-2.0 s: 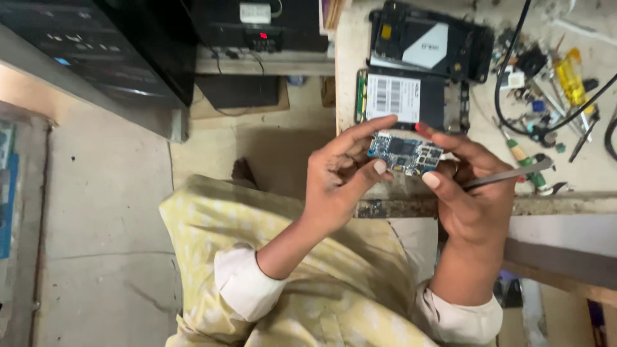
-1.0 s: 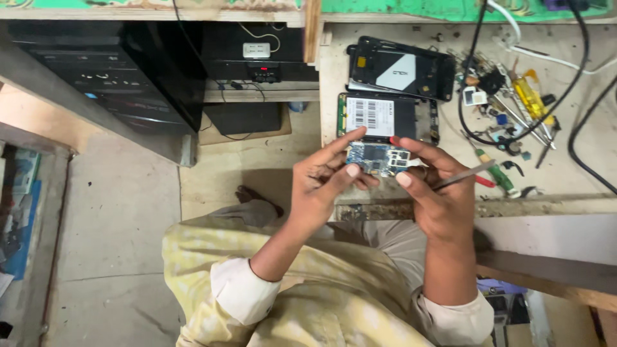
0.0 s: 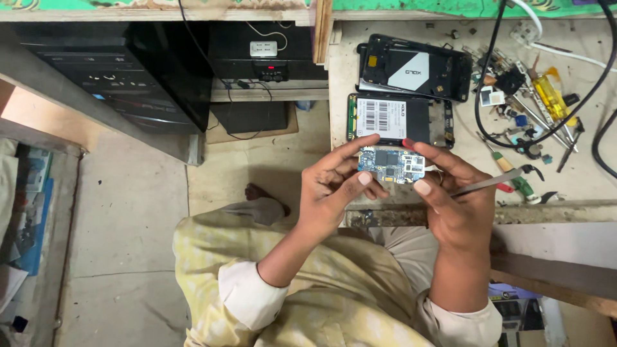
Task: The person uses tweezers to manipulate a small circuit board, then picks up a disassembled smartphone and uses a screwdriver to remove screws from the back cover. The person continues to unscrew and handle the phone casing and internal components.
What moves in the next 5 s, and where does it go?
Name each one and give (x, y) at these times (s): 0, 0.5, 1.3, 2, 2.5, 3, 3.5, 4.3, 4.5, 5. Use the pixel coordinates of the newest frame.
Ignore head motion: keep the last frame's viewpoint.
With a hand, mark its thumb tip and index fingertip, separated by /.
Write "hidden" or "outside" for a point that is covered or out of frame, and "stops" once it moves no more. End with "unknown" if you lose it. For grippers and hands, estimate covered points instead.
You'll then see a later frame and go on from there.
metal tweezers: (484, 184) (476, 173) (497, 209) (499, 215) (496, 221) (495, 217) (485, 201) (483, 196) (503, 203) (480, 160)
left hand: (367, 175)/(373, 137) (365, 173)/(371, 137) (366, 174)/(371, 136) (364, 168)/(362, 177) (352, 164)/(364, 175) (354, 164)/(366, 176) (351, 164)/(364, 178) (361, 165)/(366, 171) (358, 162)/(364, 170) (355, 161)/(364, 169)
right hand: (419, 182)/(423, 147) (417, 182)/(424, 148) (415, 182)/(422, 147) (420, 175)/(417, 175) (425, 174)/(419, 177) (436, 175)/(423, 187) (434, 172)/(423, 181) (430, 167)/(423, 171) (439, 165)/(426, 167) (466, 148)/(473, 133)

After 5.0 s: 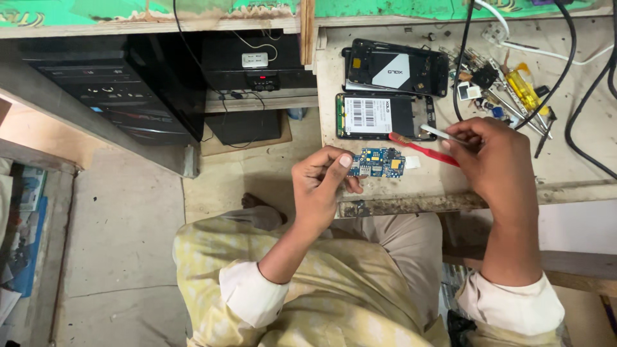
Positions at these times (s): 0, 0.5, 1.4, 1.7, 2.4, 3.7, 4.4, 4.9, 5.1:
small blue circuit board: (377, 163) (376, 164) (382, 177) (380, 177) (479, 146) (362, 174) stops
metal tweezers: (447, 137) (457, 152) stops
small square metal shield: (413, 162) (413, 162) (413, 162) (413, 162) (413, 162) (484, 124) hidden hidden hidden
left hand: (346, 158)/(354, 165) (346, 158)/(354, 166) (357, 175)/(363, 175) (343, 181)/(352, 177) (339, 192)/(347, 193) (327, 210)/(333, 207) (322, 220)/(329, 218) stops
right hand: (447, 143)/(453, 129) (437, 148)/(446, 137) (384, 191)/(391, 154) (382, 193)/(390, 157) (467, 174)/(455, 143) (483, 129)/(496, 114) (427, 103)/(429, 91) (443, 93)/(446, 96) (441, 94)/(445, 100)

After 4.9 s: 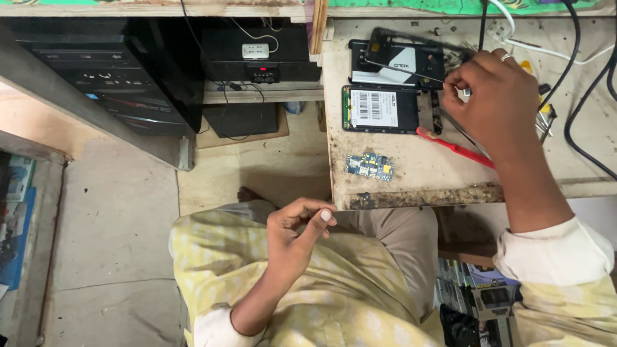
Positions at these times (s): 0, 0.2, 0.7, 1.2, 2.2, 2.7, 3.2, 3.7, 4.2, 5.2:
black plastic phone mid-frame: (416, 58) (414, 53) (403, 120) (406, 125) (406, 125) (406, 125) (406, 125) (408, 123) (429, 75) (352, 173)
left hand: (326, 211)/(332, 210) (327, 212)/(333, 211) (331, 212)/(336, 210) (330, 213)/(336, 212) (334, 215)/(340, 214) (339, 217)/(344, 214) (337, 216)/(342, 215) (339, 216)/(344, 214) (338, 206)/(344, 201) (317, 191)/(331, 195)
right hand: (452, 86)/(455, 88) (450, 87)/(454, 92) (436, 145)/(446, 137) (434, 71)/(440, 65) (433, 80)/(434, 70) unknown

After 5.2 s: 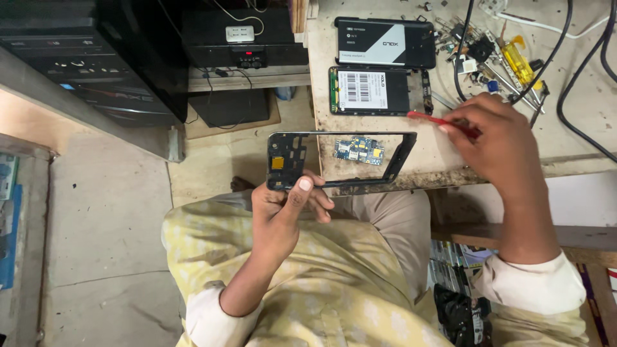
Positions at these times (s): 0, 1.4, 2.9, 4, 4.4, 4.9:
black plastic phone mid-frame: (341, 160) (398, 123) (475, 61) (470, 65) (470, 65) (523, 67)
phone body with barcode label: (380, 92) (380, 92) (386, 92) (370, 103) (375, 105) (372, 120)
red toothbrush: (457, 126) (475, 105) stops
left hand: (305, 180)/(320, 183) (342, 115)/(345, 87) (360, 81)/(331, 73) (325, 96)/(312, 111) (357, 93)/(354, 105) (355, 157)/(353, 130)
right hand: (446, 129)/(453, 117) (420, 152)/(433, 95) (488, 105)/(464, 90) (470, 113)/(484, 78) (470, 116)/(487, 75) (512, 141)/(503, 83)

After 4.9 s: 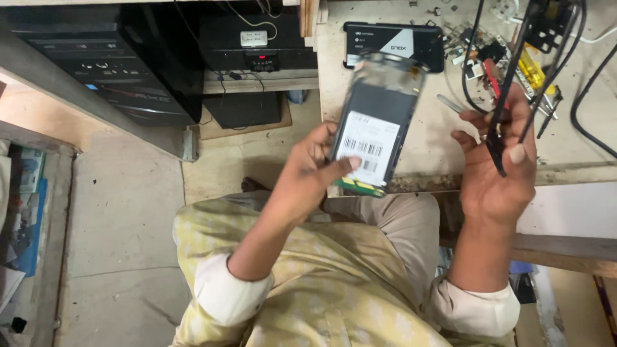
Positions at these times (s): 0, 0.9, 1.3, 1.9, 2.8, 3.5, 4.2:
black plastic phone mid-frame: (528, 77) (428, 141) (385, 160) (321, 185) (302, 196) (303, 220) (304, 228)
phone body with barcode label: (377, 125) (338, 170) (308, 183) (302, 188) (306, 197) (307, 221) (308, 228)
left hand: (358, 160)/(358, 134) (292, 164)/(353, 143) (241, 177)/(313, 138) (235, 184)/(304, 136) (258, 197)/(294, 136) (265, 207)/(305, 171) (280, 227)/(298, 214)
right hand: (514, 151)/(509, 93) (413, 212)/(433, 155) (374, 227)/(407, 165) (318, 246)/(357, 174) (311, 247)/(348, 177) (348, 223)/(344, 216) (336, 230)/(339, 208)

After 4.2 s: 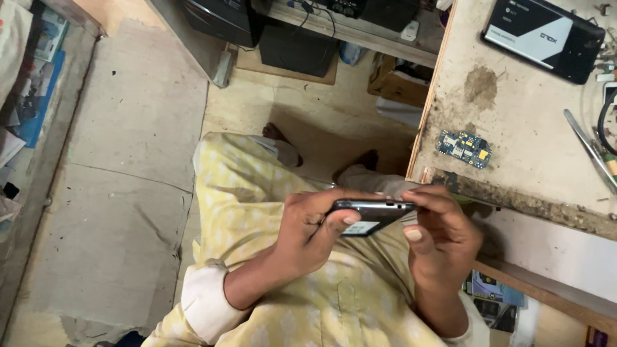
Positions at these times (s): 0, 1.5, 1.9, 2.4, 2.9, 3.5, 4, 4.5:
black plastic phone mid-frame: (372, 215) (355, 207) (359, 189) (356, 189) (360, 182) (360, 181) (349, 181) (355, 181)
phone body with barcode label: (372, 215) (355, 203) (359, 183) (358, 183) (360, 177) (360, 176) (351, 177) (355, 176)
left hand: (355, 208)/(371, 197) (331, 216)/(345, 200) (333, 211)/(343, 184) (317, 198)/(325, 184) (306, 194)/(314, 176) (289, 190)/(301, 176) (300, 203)/(308, 186) (277, 168)/(290, 161)
right hand: (408, 228)/(411, 202) (361, 223)/(379, 207) (377, 201)/(389, 193) (384, 205)/(399, 194) (411, 198)/(427, 191) (420, 203)/(435, 199) (387, 202)/(399, 192) (408, 207)/(426, 200)

